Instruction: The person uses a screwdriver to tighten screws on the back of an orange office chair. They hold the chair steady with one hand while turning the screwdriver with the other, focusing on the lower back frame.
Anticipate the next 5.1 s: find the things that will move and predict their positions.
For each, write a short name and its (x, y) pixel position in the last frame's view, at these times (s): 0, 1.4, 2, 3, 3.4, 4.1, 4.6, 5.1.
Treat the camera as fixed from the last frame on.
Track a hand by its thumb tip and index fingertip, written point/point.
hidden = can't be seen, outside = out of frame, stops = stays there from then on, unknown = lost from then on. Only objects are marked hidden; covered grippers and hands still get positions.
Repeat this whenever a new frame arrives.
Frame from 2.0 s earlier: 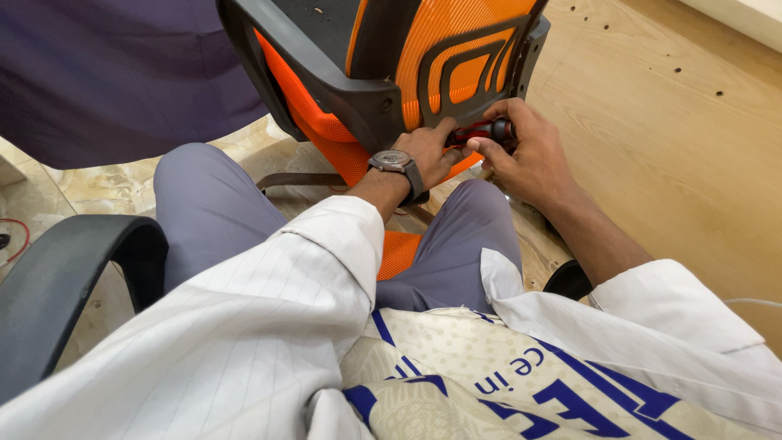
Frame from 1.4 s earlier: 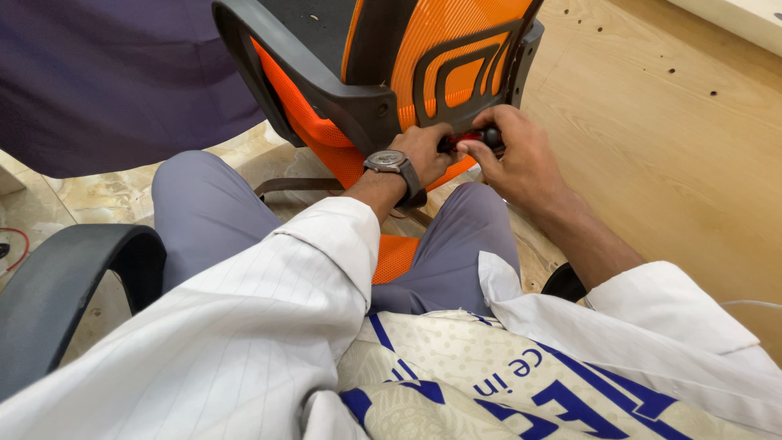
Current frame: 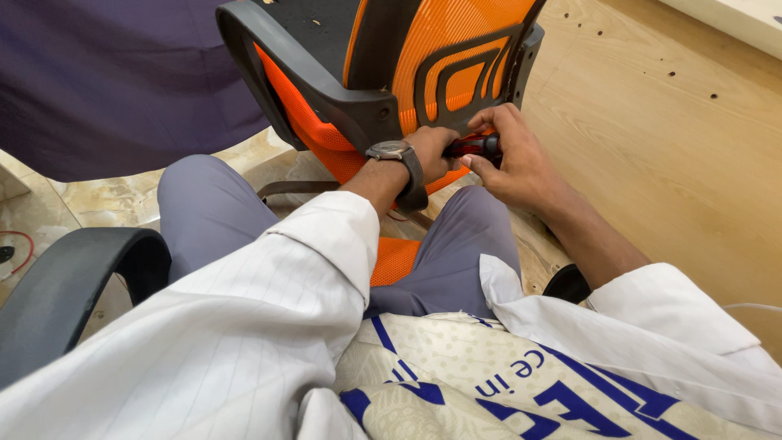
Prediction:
red and black screwdriver: (469, 147) (473, 143) (473, 141) (476, 132) (475, 136) (469, 136) (471, 137) (472, 130)
left hand: (461, 165)/(462, 148) (456, 152)/(459, 139) (457, 157)/(455, 136) (463, 151)/(460, 132) stops
right hand: (464, 161)/(475, 127) (471, 148)/(480, 122) (471, 149)/(480, 116) (473, 141)/(491, 108) (480, 137)/(495, 118) (475, 146)/(484, 117) (476, 143)/(489, 112) (487, 138)/(489, 110)

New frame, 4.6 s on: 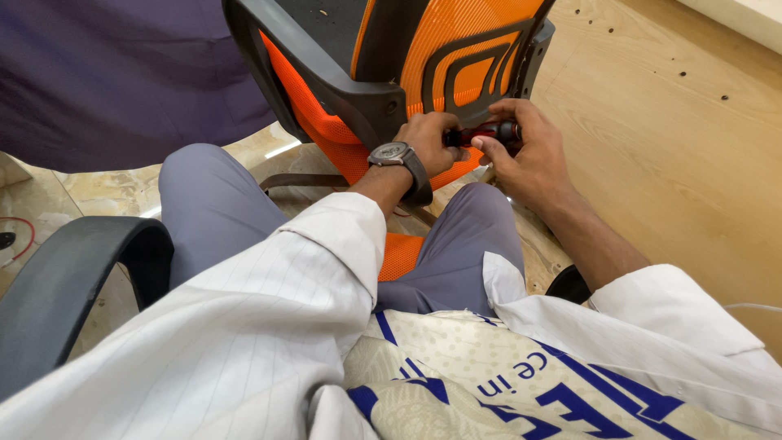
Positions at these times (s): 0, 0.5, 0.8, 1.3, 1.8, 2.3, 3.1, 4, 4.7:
left hand: (463, 155)/(457, 130) (467, 151)/(458, 127) (469, 150)/(462, 130) (466, 146)/(461, 128) (458, 147)/(460, 126) (457, 144)/(465, 133) (460, 158)/(453, 139) (473, 161)/(458, 148) (470, 147)/(472, 128)
right hand: (479, 140)/(494, 110) (491, 136)/(493, 108) (481, 136)/(490, 109) (481, 138)/(493, 108) (481, 138)/(487, 110) (481, 138)/(490, 98) (474, 143)/(484, 124) (473, 150)/(485, 94) (487, 135)/(493, 93)

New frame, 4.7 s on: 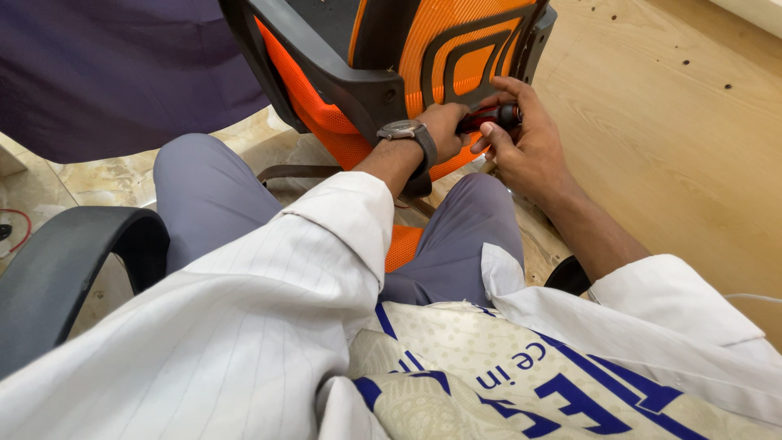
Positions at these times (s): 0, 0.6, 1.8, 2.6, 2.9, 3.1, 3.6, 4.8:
red and black screwdriver: (480, 119) (477, 123) (476, 139) (468, 146) (468, 153) (466, 130) (466, 133) (473, 125)
left hand: (470, 138)/(472, 119) (465, 143)/(463, 126) (468, 158)/(468, 140) (455, 161)/(458, 148) (458, 163)/(461, 144) (460, 148)/(455, 129) (458, 150)/(453, 129) (459, 146)/(448, 127)
right hand: (487, 126)/(494, 82) (484, 128)/(495, 90) (480, 141)/(484, 113) (472, 161)/(477, 109) (477, 177)/(462, 138) (479, 132)/(477, 112) (472, 142)/(478, 116) (473, 133)/(482, 115)

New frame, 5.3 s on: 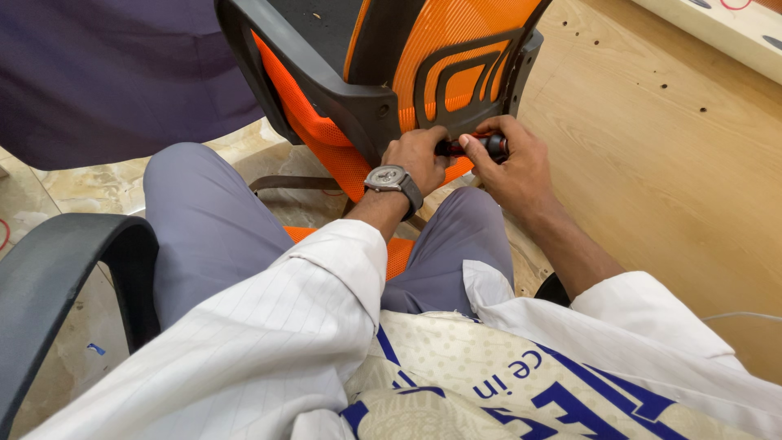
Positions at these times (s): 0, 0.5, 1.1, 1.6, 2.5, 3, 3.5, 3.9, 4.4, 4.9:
red and black screwdriver: (467, 147) (470, 147) (473, 132) (465, 130) (467, 131) (467, 135) (468, 138) (473, 138) (471, 139) (471, 132)
left hand: (450, 160)/(445, 143) (463, 167)/(449, 146) (472, 156)/(461, 131) (463, 151)/(451, 137) (450, 150)/(450, 128) (451, 153)/(452, 133) (450, 156)/(449, 137) (447, 155)/(452, 135) (456, 155)/(454, 134) (458, 149)/(451, 131)
right hand: (466, 143)/(479, 130) (453, 147)/(483, 112) (469, 128)/(502, 88) (463, 136)/(480, 92) (470, 137)/(483, 107) (466, 138)/(478, 119) (462, 144)/(484, 116) (470, 144)/(474, 121) (470, 146)/(479, 107) (480, 134)/(486, 106)

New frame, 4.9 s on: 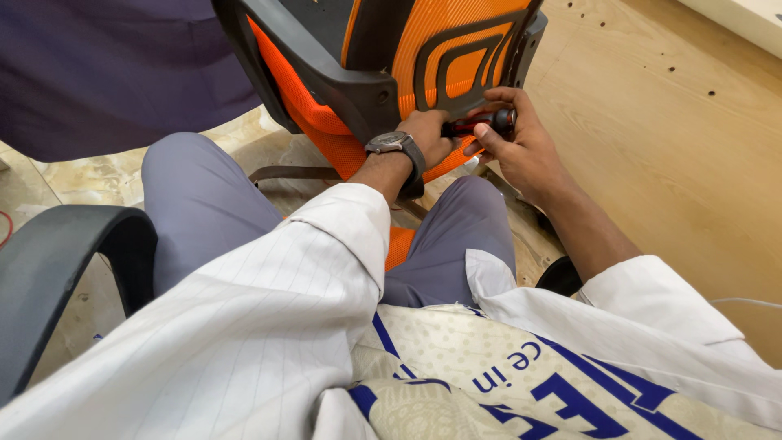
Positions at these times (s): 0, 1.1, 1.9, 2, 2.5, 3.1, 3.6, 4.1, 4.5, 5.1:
left hand: (459, 141)/(452, 123) (458, 136)/(451, 122) (457, 137)/(449, 120) (458, 137)/(451, 121) (462, 137)/(452, 123) (458, 136)/(451, 116) (468, 138)/(452, 123) (473, 143)/(452, 129) (474, 140)/(447, 128) (467, 147)/(448, 138)
right hand: (481, 126)/(487, 96) (479, 125)/(488, 91) (479, 117)/(486, 88) (480, 117)/(486, 87) (479, 117)/(486, 90) (477, 127)/(487, 84) (477, 122)/(489, 89) (477, 125)/(491, 87) (469, 122)/(486, 100) (469, 138)/(489, 110)

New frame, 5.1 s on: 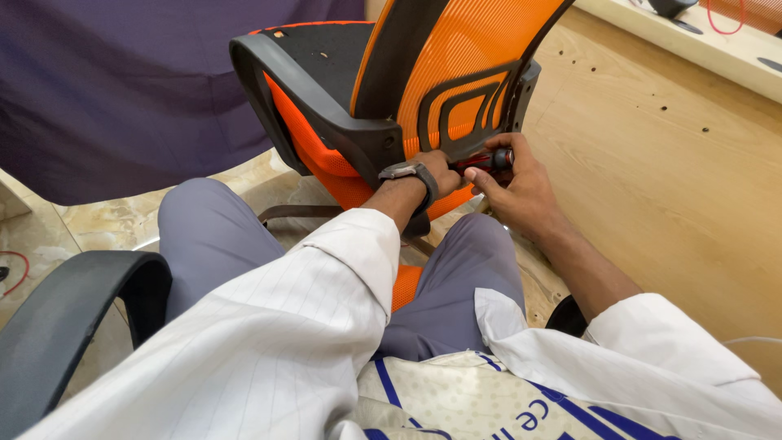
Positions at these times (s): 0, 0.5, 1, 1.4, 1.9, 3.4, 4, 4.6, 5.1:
left hand: (470, 180)/(452, 171) (469, 184)/(453, 172) (461, 187)/(463, 161) (469, 185)/(467, 168) (455, 191)/(456, 165) (465, 180)/(459, 160) (452, 175)/(449, 155) (457, 179)/(461, 159) (455, 180)/(455, 160)
right hand: (472, 173)/(489, 147) (471, 175)/(491, 147) (469, 179)/(481, 148) (479, 182)/(482, 152) (474, 178)/(482, 153) (470, 165)/(487, 147) (476, 159)/(491, 141) (478, 165)/(486, 135) (464, 162)/(484, 130)

